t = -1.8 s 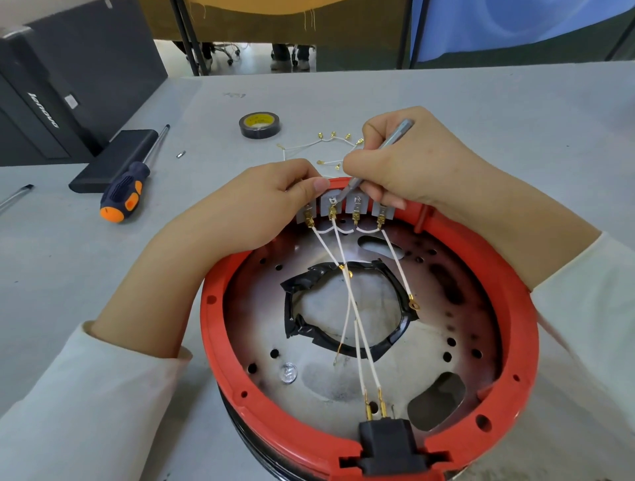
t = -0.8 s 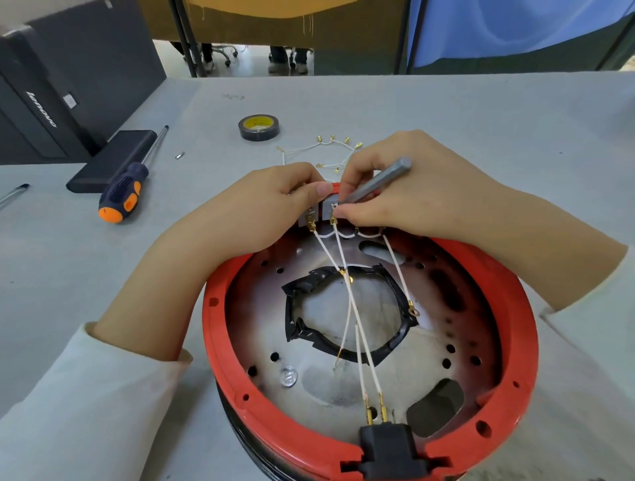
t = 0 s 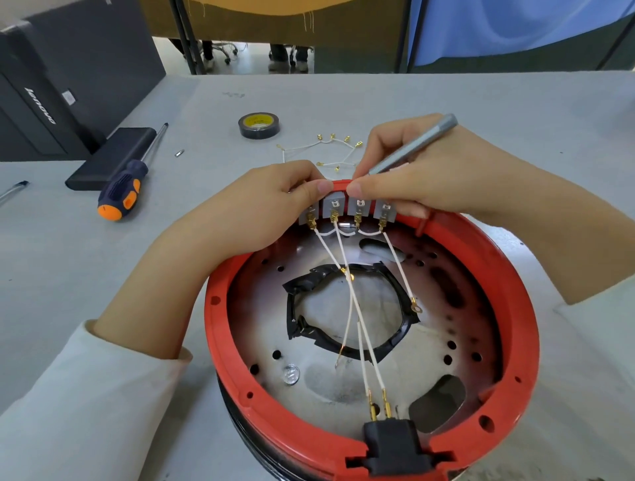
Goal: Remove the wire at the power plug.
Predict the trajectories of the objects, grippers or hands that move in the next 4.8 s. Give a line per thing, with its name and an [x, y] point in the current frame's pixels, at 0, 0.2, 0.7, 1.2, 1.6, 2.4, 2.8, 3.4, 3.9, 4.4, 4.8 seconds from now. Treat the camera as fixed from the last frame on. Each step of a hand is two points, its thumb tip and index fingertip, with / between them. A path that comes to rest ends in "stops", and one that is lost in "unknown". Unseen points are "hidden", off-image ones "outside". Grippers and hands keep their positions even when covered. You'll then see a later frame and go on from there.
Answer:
slim gray precision screwdriver: [402, 154] [410, 159] [378, 205] [352, 238] [345, 239] [364, 187] [389, 154] [426, 145] [408, 148] [402, 159] [408, 154]
left hand: [327, 175]/[329, 194] [328, 176]/[329, 196] [328, 177]/[329, 196] [328, 176]/[329, 194] [328, 177]/[331, 194] [332, 175]/[337, 159] [350, 172]/[351, 151] [346, 171]/[357, 160] [345, 180]/[352, 161] [333, 182]/[317, 131] [336, 182]/[355, 175]
right hand: [347, 190]/[363, 188] [351, 186]/[369, 184] [355, 212]/[350, 224] [360, 203]/[359, 218] [360, 204]/[348, 214] [330, 196]/[342, 195] [345, 152]/[345, 165] [378, 133]/[397, 149] [363, 137]/[390, 158] [357, 145]/[385, 169] [365, 146]/[390, 167]

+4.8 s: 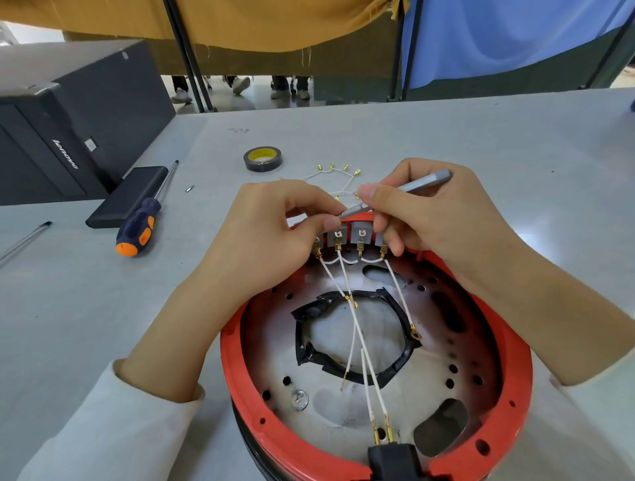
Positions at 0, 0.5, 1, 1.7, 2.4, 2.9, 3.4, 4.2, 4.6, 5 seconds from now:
slim gray precision screwdriver: [398, 191] [395, 193] [401, 187] [391, 194] [396, 203] [391, 206] [377, 193] [391, 198] [389, 200] [384, 192]
left hand: [335, 216]/[351, 211] [333, 220]/[349, 218] [335, 211]/[349, 208] [341, 220]/[326, 169] [327, 208]/[342, 213] stops
right hand: [360, 185]/[382, 203] [355, 187]/[381, 204] [364, 186]/[380, 198] [352, 195]/[369, 205] [365, 198]/[392, 205] [358, 200]/[385, 213] [359, 196]/[382, 200] [358, 194]/[382, 205] [357, 201]/[376, 213] [354, 196]/[371, 214]

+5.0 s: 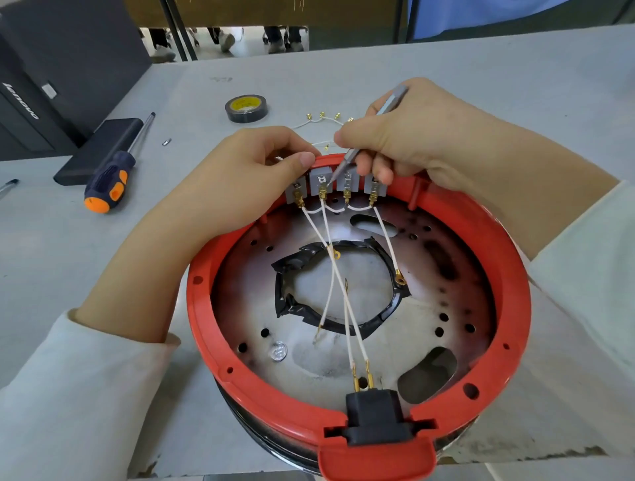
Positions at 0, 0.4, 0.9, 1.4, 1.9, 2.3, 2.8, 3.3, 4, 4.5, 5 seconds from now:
slim gray precision screwdriver: [371, 130] [371, 126] [370, 129] [364, 132] [364, 131] [365, 124] [369, 128] [368, 129] [372, 121] [380, 182] [358, 215]
right hand: [339, 137]/[356, 155] [343, 127]/[365, 143] [336, 128]/[358, 141] [332, 130]/[358, 139] [337, 138]/[358, 143] [337, 130]/[364, 137] [341, 135]/[364, 142] [341, 136]/[364, 143] [344, 126]/[365, 133] [316, 179]/[350, 215] [313, 215]/[333, 229]

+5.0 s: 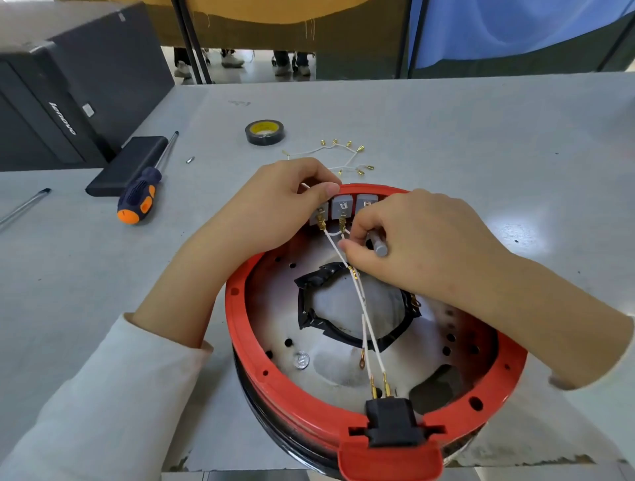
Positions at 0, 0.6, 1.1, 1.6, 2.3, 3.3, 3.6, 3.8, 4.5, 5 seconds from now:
slim gray precision screwdriver: [375, 238] [409, 199] [382, 179] [427, 128] [393, 151] [393, 178] [388, 168] [384, 167] [380, 178] [379, 173]
longer white wire with brass terminals: [360, 293] [389, 256] [356, 206] [391, 134] [357, 172] [343, 168] stops
left hand: [335, 181]/[344, 184] [337, 150]/[340, 138] [328, 142]/[332, 166] [336, 173]/[339, 186] [336, 180]/[341, 188] [323, 193]/[333, 173] [329, 186]/[338, 195] stops
right hand: [336, 236]/[352, 249] [367, 215]/[369, 221] [333, 189]/[346, 204] [387, 135]/[397, 148] [364, 152]/[368, 164] [355, 151]/[361, 186] [341, 150]/[383, 166] [340, 158]/[378, 165] [350, 170]/[381, 176] [357, 168]/[384, 171]

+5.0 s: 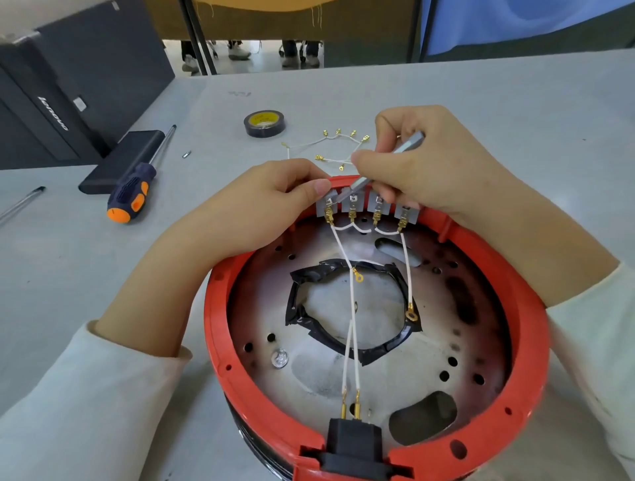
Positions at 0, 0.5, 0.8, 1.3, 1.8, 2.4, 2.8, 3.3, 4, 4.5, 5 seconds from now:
slim gray precision screwdriver: [382, 166] [385, 166] [379, 156] [387, 150] [382, 162] [377, 159] [376, 153] [377, 155] [373, 152] [376, 151] [402, 158]
right hand: [357, 160]/[387, 163] [351, 157]/[386, 165] [350, 165]/[371, 163] [347, 160]/[367, 162] [353, 159]/[381, 163] [345, 145]/[377, 158] [353, 151]/[377, 157] [355, 145]/[378, 156] [352, 150]/[375, 156] [353, 146]/[375, 156] [328, 151]/[324, 190]

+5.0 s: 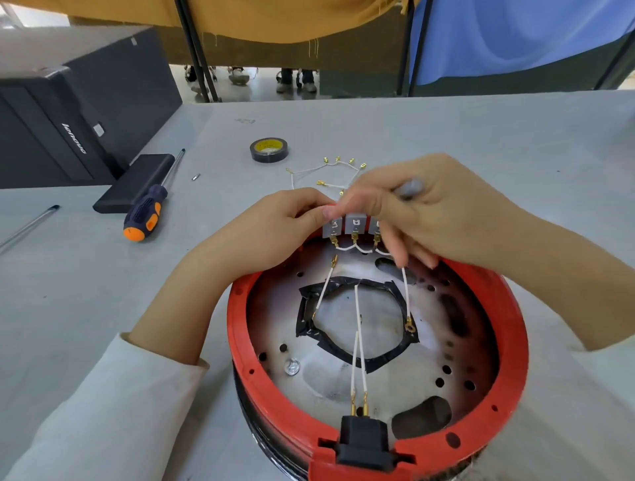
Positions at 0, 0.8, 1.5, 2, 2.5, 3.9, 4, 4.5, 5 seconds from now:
slim gray precision screwdriver: [401, 192] [328, 266] [360, 237] [399, 135] [376, 161] [396, 180] [390, 189] [390, 198] [390, 200]
round cooker base with red rim: [377, 343] [377, 338] [381, 339] [379, 344] [380, 342] [364, 351] [363, 350] [359, 348] [356, 349]
short white wire with brass terminals: [324, 288] [320, 301] [323, 256] [373, 166] [356, 200] stops
left hand: [336, 206]/[346, 216] [337, 205]/[343, 216] [333, 206]/[340, 215] [333, 204]/[343, 212] [334, 203]/[345, 211] [319, 207]/[333, 211] stops
right hand: [341, 186]/[333, 217] [299, 258]/[335, 253] [323, 268]/[334, 262] [371, 163]/[377, 171] [364, 179]/[368, 189] [379, 125]/[380, 176] [365, 135]/[382, 189] [358, 191]/[390, 201] [359, 202]/[385, 204]

